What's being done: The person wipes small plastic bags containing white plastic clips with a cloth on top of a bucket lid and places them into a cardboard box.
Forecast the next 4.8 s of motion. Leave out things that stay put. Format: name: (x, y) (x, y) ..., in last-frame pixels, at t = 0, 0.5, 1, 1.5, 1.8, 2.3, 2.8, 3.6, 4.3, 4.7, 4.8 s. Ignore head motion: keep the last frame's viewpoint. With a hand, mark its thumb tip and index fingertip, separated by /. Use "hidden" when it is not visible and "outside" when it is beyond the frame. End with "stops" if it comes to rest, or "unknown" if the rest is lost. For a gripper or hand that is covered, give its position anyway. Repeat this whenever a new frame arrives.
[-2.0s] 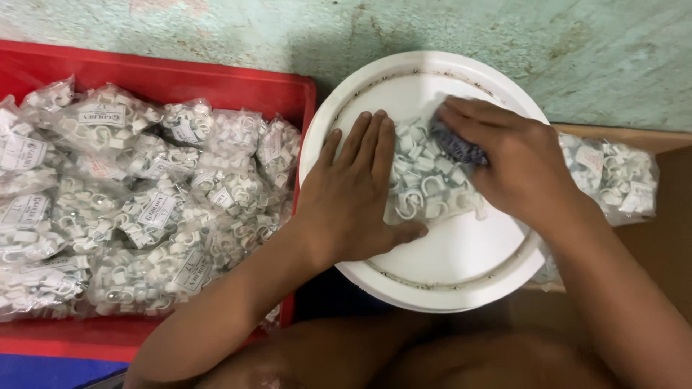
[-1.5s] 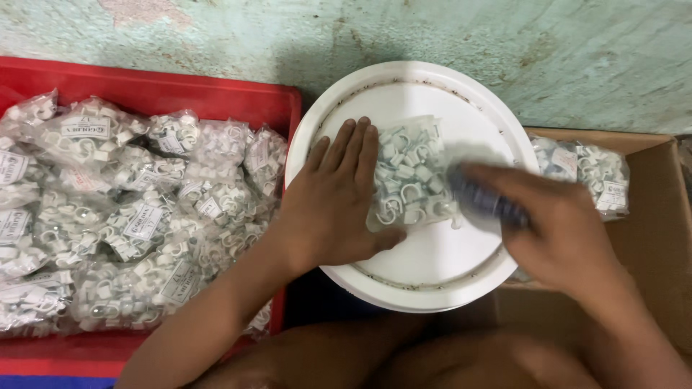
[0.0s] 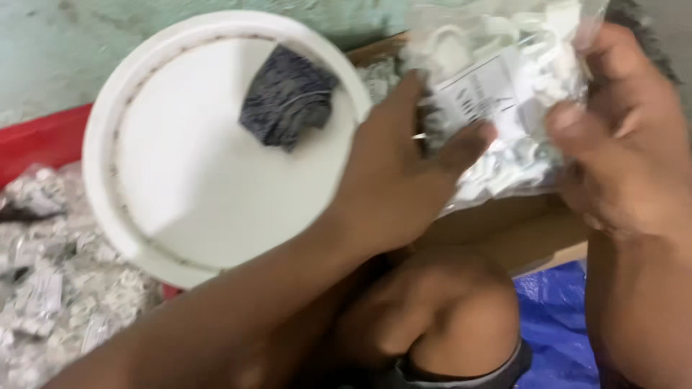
clear bag of white clips: (503, 103) (543, 141) (479, 133) (471, 129) (490, 128) (317, 181) stops
clear bag of white clips: outside outside outside outside outside outside outside outside outside (254, 140) (253, 162)
left hand: (492, 124)/(465, 95) (474, 166)/(480, 107) (468, 168)/(458, 145) (467, 166)/(459, 141) (490, 176)/(478, 158) (387, 336)/(393, 303) outside outside outside outside/(7, 137) (86, 205)/(64, 119)
right hand: (563, 111)/(560, 37) (509, 150)/(518, 125) (443, 152)/(448, 135) (437, 152)/(448, 135) (447, 152)/(460, 132) (457, 159)/(462, 145) (93, 204)/(75, 176) outside outside (352, 114)/(344, 92) (317, 150)/(319, 133)

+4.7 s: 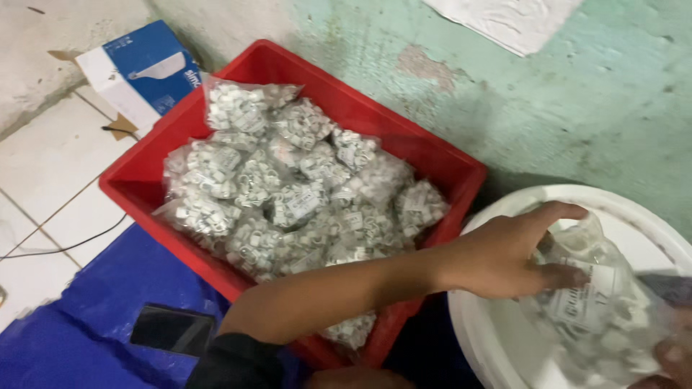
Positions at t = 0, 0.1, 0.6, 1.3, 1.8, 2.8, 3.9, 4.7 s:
dark blue patterned cloth: (668, 294) (668, 294) (652, 308) (605, 337) (614, 334) (604, 347) outside outside
clear bag of white clips: (592, 303) (584, 318) (604, 330) (608, 300) (598, 296) (609, 306) (605, 312) (615, 312)
left hand: (580, 279)/(585, 219) (591, 297)/(610, 234) (641, 372)/(626, 281) (598, 359)/(633, 268) (587, 365)/(626, 261) (579, 388)/(653, 284) (582, 380)/(643, 290) (569, 353)/(659, 298)
right hand: (658, 352)/(661, 329) (628, 357)/(633, 343) outside (640, 366)/(638, 329) outside/(642, 329) (662, 388)/(628, 349) outside outside

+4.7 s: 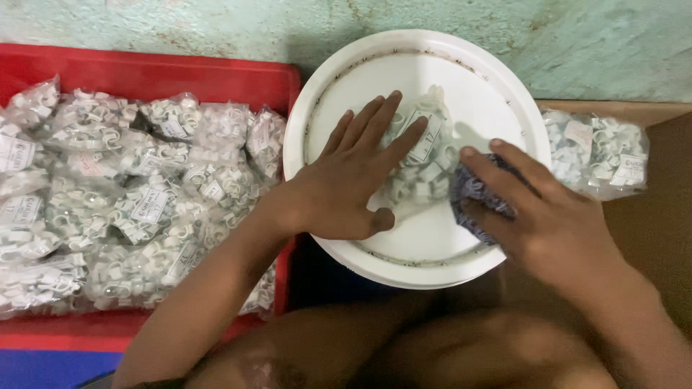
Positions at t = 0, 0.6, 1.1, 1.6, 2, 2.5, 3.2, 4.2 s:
dark blue patterned cloth: (487, 197) (454, 194) (438, 189) (433, 153) (438, 138) (484, 182) (447, 122) (474, 180)
clear bag of white clips: (416, 151) (413, 148) (413, 147) (409, 161) (417, 171) (417, 164) (424, 170) (421, 163)
left hand: (386, 213)/(423, 121) (392, 206)/(431, 131) (407, 211)/(411, 111) (407, 218)/(395, 105) (404, 219)/(402, 113) (384, 171)/(379, 114) (423, 213)/(378, 122) (425, 214)/(379, 124)
right hand: (480, 208)/(471, 208) (480, 209)/(441, 212) (458, 211)/(427, 184) (463, 179)/(421, 150) (461, 157)/(421, 122) (510, 210)/(473, 163) (457, 133)/(430, 104) (497, 217)/(465, 160)

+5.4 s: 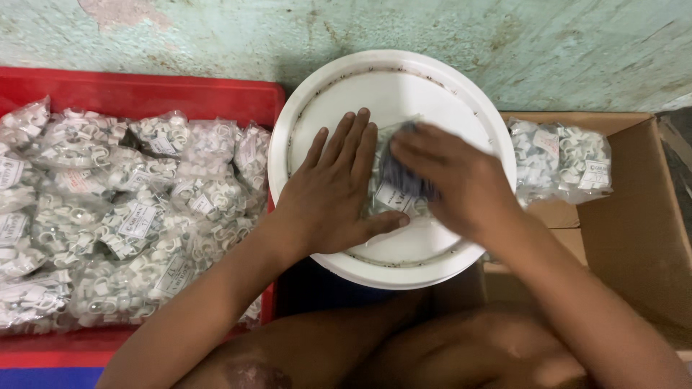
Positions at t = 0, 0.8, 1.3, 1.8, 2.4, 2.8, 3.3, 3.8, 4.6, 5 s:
dark blue patterned cloth: (408, 164) (403, 188) (421, 155) (421, 166) (405, 199) (419, 130) (467, 214) (398, 151) (420, 104) (434, 104)
clear bag of white clips: (398, 178) (395, 163) (401, 180) (398, 177) (396, 161) (404, 180) (397, 175) (395, 188) (406, 184) (413, 170)
left hand: (406, 218)/(374, 126) (403, 226)/(374, 130) (407, 225)/(374, 128) (403, 226)/(375, 130) (387, 229)/(374, 131) (396, 224)/(379, 130) (383, 186)/(377, 139) (401, 209)/(372, 124) (367, 221)/(390, 137) (380, 184)/(384, 143)
right hand: (433, 183)/(396, 147) (430, 207)/(390, 181) (445, 181)/(417, 128) (445, 180)/(410, 137) (435, 217)/(382, 204) (440, 147)/(404, 121) (505, 237)/(452, 195) (435, 163)/(380, 131) (443, 134)/(423, 99) (430, 250)/(416, 176)

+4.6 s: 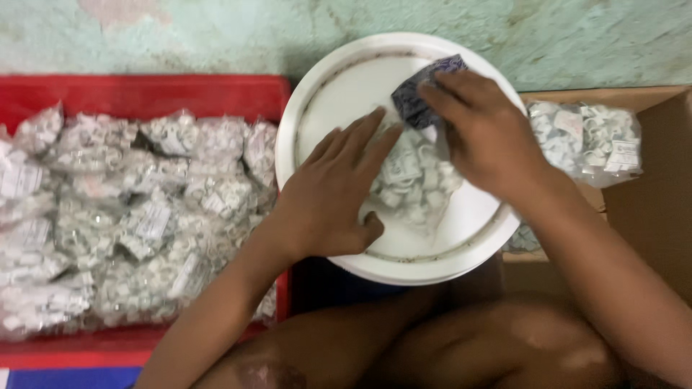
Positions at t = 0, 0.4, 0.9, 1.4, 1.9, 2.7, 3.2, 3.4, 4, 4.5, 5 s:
dark blue patterned cloth: (425, 92) (440, 92) (440, 92) (440, 92) (484, 93) (467, 216) (470, 210) (498, 209) (481, 211) (459, 214) (460, 214)
clear bag of white clips: (413, 178) (419, 163) (403, 177) (407, 178) (416, 173) (420, 175) (416, 169) (427, 172) (424, 171) (422, 163) (428, 162)
left hand: (374, 217)/(394, 129) (385, 179)/(388, 136) (385, 175)/(360, 109) (381, 170)/(366, 149) (431, 210)/(380, 145) (424, 244)/(414, 128) (424, 242)/(410, 126) (429, 239)/(414, 127) (423, 241)/(416, 126) (419, 244)/(417, 123) (412, 230)/(417, 125)
right hand: (451, 122)/(428, 86) (440, 246)/(422, 170) (439, 187)/(433, 150) (480, 162)/(469, 131) (487, 126)/(488, 95) (490, 238)/(448, 227) (480, 234)/(451, 212) (511, 220)/(475, 202) (496, 234)/(460, 214) (477, 236)/(438, 225) (480, 232)/(443, 219)

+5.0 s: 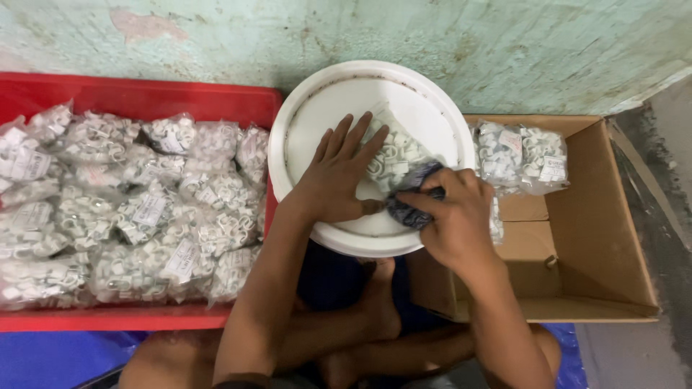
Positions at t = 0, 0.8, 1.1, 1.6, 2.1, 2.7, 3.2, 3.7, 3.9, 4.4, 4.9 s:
dark blue patterned cloth: (416, 196) (389, 163) (384, 132) (372, 136) (394, 183) (383, 156) (376, 135) (398, 181) (384, 162) (387, 157) (386, 135)
clear bag of white clips: (395, 157) (384, 143) (380, 165) (384, 170) (384, 142) (379, 148) (383, 168) (386, 143) (383, 141) (382, 145) (389, 168)
left hand: (381, 210)/(387, 128) (393, 204)/(368, 121) (394, 205)/(358, 121) (400, 205)/(350, 122) (381, 206)/(350, 122) (392, 204)/(352, 124) (397, 205)/(353, 125) (382, 202)/(353, 127) (395, 206)/(356, 127) stops
right hand: (433, 213)/(404, 201) (412, 172)/(382, 148) (399, 148)/(371, 128) (395, 144)/(365, 123) (405, 195)/(371, 177) (402, 171)/(372, 147) (395, 138)/(373, 119) (407, 192)/(380, 172) (399, 168)/(376, 148) (393, 172)/(372, 153) (399, 138)/(378, 121)

